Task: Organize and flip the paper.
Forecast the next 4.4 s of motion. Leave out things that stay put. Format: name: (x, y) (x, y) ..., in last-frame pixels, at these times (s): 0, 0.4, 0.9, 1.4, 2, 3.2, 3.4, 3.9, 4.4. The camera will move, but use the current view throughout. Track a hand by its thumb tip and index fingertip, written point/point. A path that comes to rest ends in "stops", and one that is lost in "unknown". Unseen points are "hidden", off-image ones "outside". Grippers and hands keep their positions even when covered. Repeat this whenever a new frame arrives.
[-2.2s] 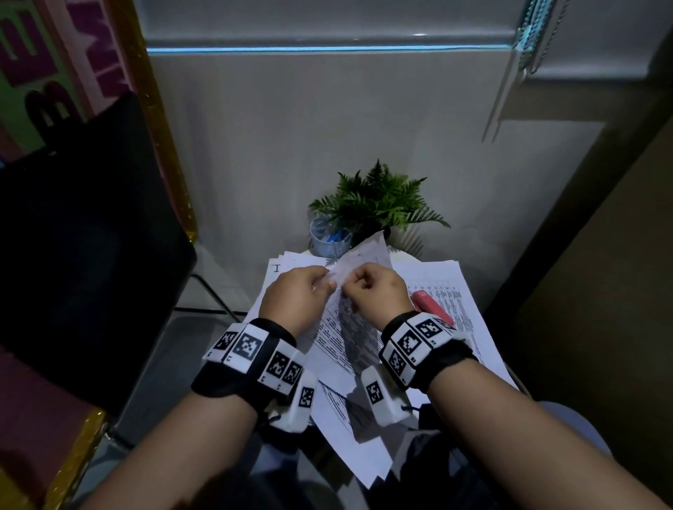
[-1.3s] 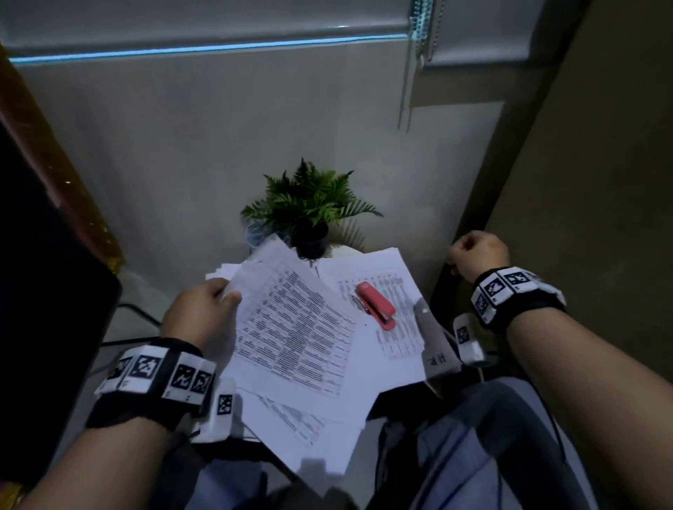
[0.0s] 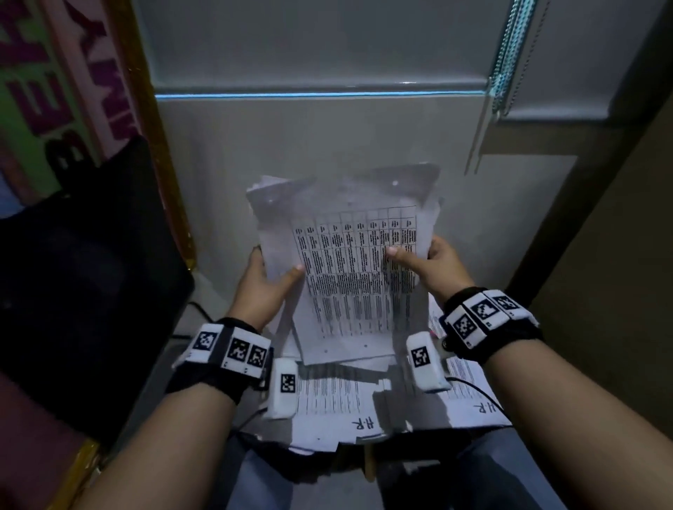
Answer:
red stapler: (424, 336) (424, 336) (424, 336) (424, 336) hidden hidden hidden (417, 330) (429, 282)
set of printed sheets: (352, 268) (344, 288) (333, 268) (325, 294) (329, 297) (326, 296) (339, 299) (340, 294) (345, 296)
left hand: (301, 263)/(279, 247) (308, 295)/(290, 280) (283, 271)/(280, 264) (264, 288)/(202, 272) (269, 315)/(257, 307) (340, 283)/(342, 257) (349, 292)/(356, 281) (345, 304)/(353, 294) (349, 303)/(357, 296)
right hand: (387, 248)/(395, 236) (388, 273)/(386, 267) (392, 252)/(445, 207) (410, 273)/(411, 260) (397, 298)/(401, 292) (374, 293)/(371, 289) (376, 301)/(376, 294) (411, 337)/(428, 335) (407, 289)/(421, 283)

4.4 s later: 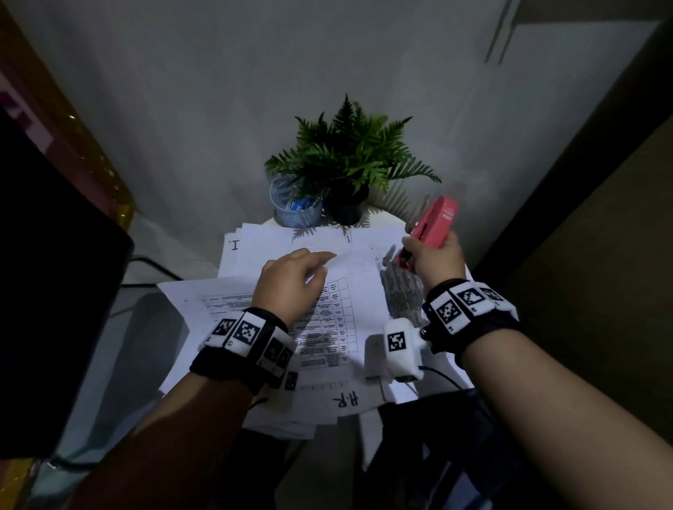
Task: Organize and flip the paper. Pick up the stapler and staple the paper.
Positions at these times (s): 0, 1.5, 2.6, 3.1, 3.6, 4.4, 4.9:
red stapler: (430, 229) (421, 311) (458, 286) (362, 312) (409, 298) (332, 296) (324, 292)
set of printed sheets: (289, 326) (327, 276) (415, 309) (413, 289) stops
set of printed sheets marked HR: (321, 397) hidden (298, 326) (281, 291) (343, 327) (355, 373) (350, 369)
left hand: (324, 265)/(335, 252) (246, 238)/(242, 231) (252, 296)/(234, 292) (210, 274)/(206, 277) (280, 312)/(275, 263) (311, 338)/(318, 298) (313, 340)/(318, 300)
right hand: (401, 238)/(418, 228) (401, 261)/(396, 268) (439, 271)/(459, 285) (346, 275)/(352, 278) (384, 259)/(393, 281) (329, 301)/(344, 291) (321, 298)/(335, 286)

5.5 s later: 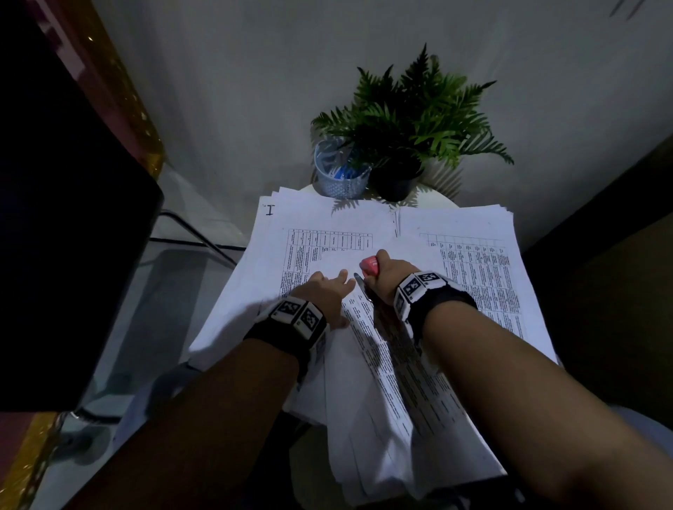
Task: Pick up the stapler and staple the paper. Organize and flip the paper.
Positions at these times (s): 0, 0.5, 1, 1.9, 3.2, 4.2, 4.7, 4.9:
red stapler: (370, 269) (372, 269) (392, 272) hidden (498, 304) (498, 304) (477, 288) (473, 277)
set of printed sheets marked HR: (389, 358) (391, 360) (397, 357) (390, 331) (399, 368) (408, 353) (381, 342) (381, 343)
left hand: (349, 325)/(352, 278) (347, 323)/(354, 277) (352, 301)/(350, 277) (324, 256)/(319, 247) (366, 266)/(355, 250) (336, 264)/(333, 266) (312, 268)/(318, 246) (309, 289)/(319, 255)
right hand: (365, 274)/(377, 264) (367, 275)/(379, 265) (385, 277)/(400, 265) (442, 252)/(448, 250) (405, 278)/(402, 290) (664, 266)/(660, 279) (457, 285)/(475, 266) (457, 277)/(492, 263)

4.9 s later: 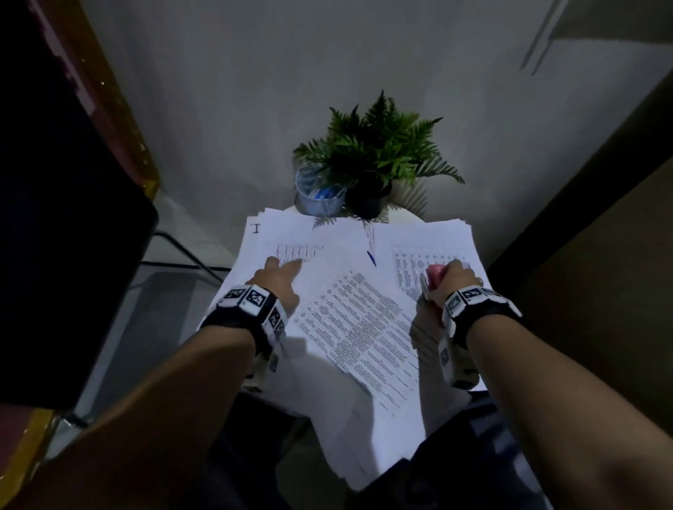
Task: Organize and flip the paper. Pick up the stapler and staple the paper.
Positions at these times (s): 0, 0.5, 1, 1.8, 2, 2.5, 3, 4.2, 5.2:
red stapler: (435, 280) (364, 262) (335, 273) (332, 272) (333, 271) (352, 271) hidden (459, 291) (459, 291)
set of printed sheets marked HR: (357, 342) (362, 346) (359, 352) (355, 351) (355, 352) (360, 349) (341, 301) (360, 326) (365, 326)
left hand: (291, 294)/(300, 264) (295, 305)/(316, 283) (300, 311)/(319, 282) (302, 306)/(323, 284) (301, 305)/(324, 283) (303, 304)/(315, 283) (268, 254)/(275, 233) (341, 249)/(337, 241) (346, 244)/(336, 229)
right hand: (423, 281)/(453, 269) (354, 267)/(364, 245) (334, 282)/(340, 264) (326, 278)/(337, 258) (331, 277)/(339, 258) (351, 277)/(356, 259) (388, 256)/(395, 252) (364, 260)/(362, 267) (370, 253)/(365, 257)

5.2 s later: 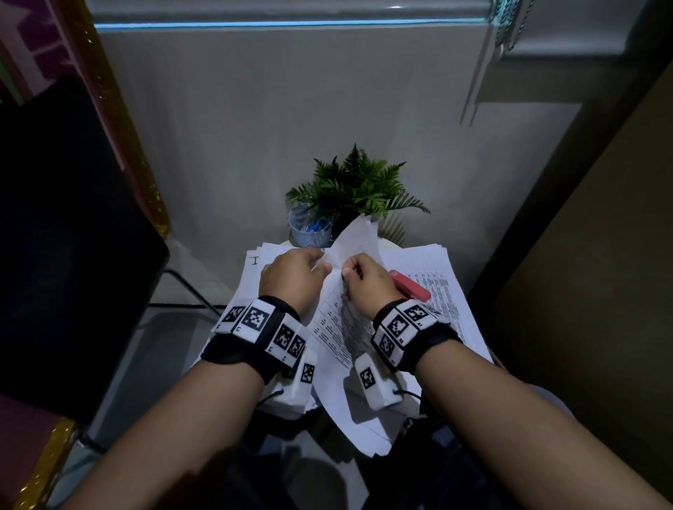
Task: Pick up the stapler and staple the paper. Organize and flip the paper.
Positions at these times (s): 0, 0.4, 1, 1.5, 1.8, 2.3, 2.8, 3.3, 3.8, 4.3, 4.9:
set of printed sheets marked HR: (347, 328) (342, 326) (343, 323) (340, 333) (349, 318) (338, 293) (342, 266) (332, 234) (330, 261) (330, 245) (323, 264)
left hand: (327, 260)/(320, 250) (322, 263)/(316, 255) (327, 256)/(324, 253) (321, 268)/(315, 261) (311, 263)/(304, 253) (300, 237)/(292, 231) (314, 199)/(301, 203) (291, 221)/(245, 196) (276, 249)/(260, 232) (306, 212)/(303, 211) (242, 256)/(212, 240)
right hand: (347, 267)/(344, 270) (343, 273)/(339, 278) (344, 269)/(343, 272) (343, 246)/(342, 249) (412, 247)/(411, 248) (539, 259)/(527, 252) (396, 251)/(411, 205) (381, 209)/(387, 205) (380, 242)/(388, 225) (365, 205)/(379, 169) (410, 241)/(414, 230)

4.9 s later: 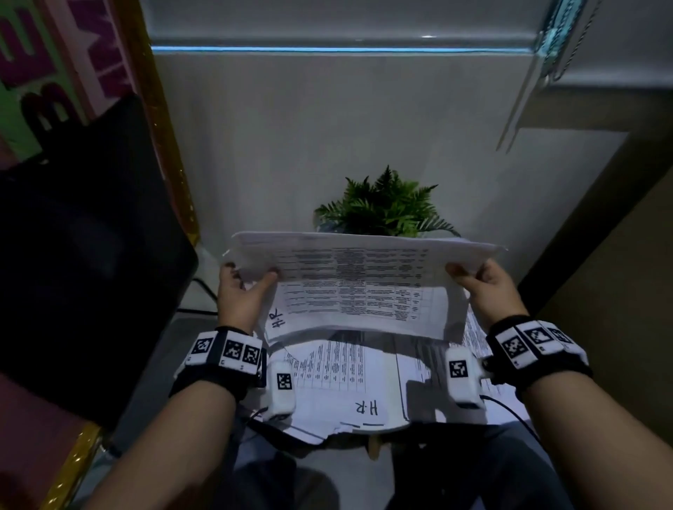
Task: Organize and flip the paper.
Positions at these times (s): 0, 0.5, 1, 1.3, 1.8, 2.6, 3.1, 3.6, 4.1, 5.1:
set of printed sheets marked HR: (355, 286) (353, 296) (365, 327) (370, 323) (347, 331) (342, 273) (347, 289) (355, 295) (351, 300) (361, 288)
left hand: (274, 273)/(246, 256) (293, 311)/(283, 287) (263, 294)/(276, 315) (274, 306)/(271, 317) (267, 312)/(262, 332) (267, 278)/(249, 265) (274, 286)/(263, 275) (277, 284)/(270, 277) (277, 288)/(274, 271) (325, 262)/(301, 211)
right hand: (445, 269)/(451, 257) (417, 296)/(423, 291) (432, 284)/(433, 282) (434, 290)/(438, 290) (407, 298)/(413, 297) (414, 274)/(426, 264) (423, 283)/(430, 275) (441, 288)/(439, 277) (436, 277)/(437, 295) (409, 251)/(409, 238)

